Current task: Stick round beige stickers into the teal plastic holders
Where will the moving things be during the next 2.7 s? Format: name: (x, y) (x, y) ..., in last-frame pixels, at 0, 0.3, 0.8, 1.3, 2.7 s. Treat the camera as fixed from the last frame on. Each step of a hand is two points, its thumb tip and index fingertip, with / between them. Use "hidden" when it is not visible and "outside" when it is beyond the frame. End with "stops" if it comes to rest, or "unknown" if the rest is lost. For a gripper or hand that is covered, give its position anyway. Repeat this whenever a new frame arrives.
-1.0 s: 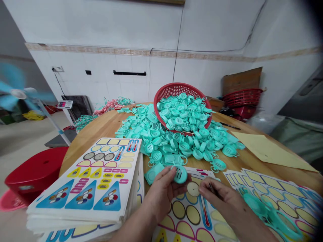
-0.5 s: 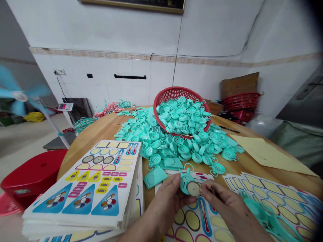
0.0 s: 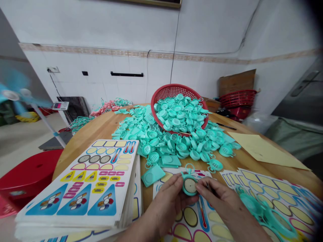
teal round plastic holder: (190, 185) (190, 185) (190, 186) (189, 186) (222, 201)
round beige sticker: (190, 186) (190, 185) (190, 187) (191, 188) (222, 199)
metal tweezers: (212, 190) (213, 191) (212, 190) (210, 192) (228, 183)
left hand: (184, 177)/(190, 177) (184, 177)/(190, 177) (185, 177)/(192, 177) (193, 184)/(193, 178) (178, 174)/(175, 172)
right hand: (195, 184)/(195, 189) (195, 185)/(195, 190) (195, 185)/(195, 192) (195, 186)/(197, 193) (215, 163)/(221, 170)

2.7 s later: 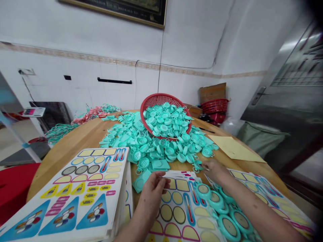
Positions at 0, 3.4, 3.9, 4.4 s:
teal round plastic holder: (198, 164) (158, 181) (161, 184) (162, 185)
left hand: (167, 176)/(165, 175) (162, 175)/(159, 177) (165, 178)/(163, 179) (167, 179)/(163, 182)

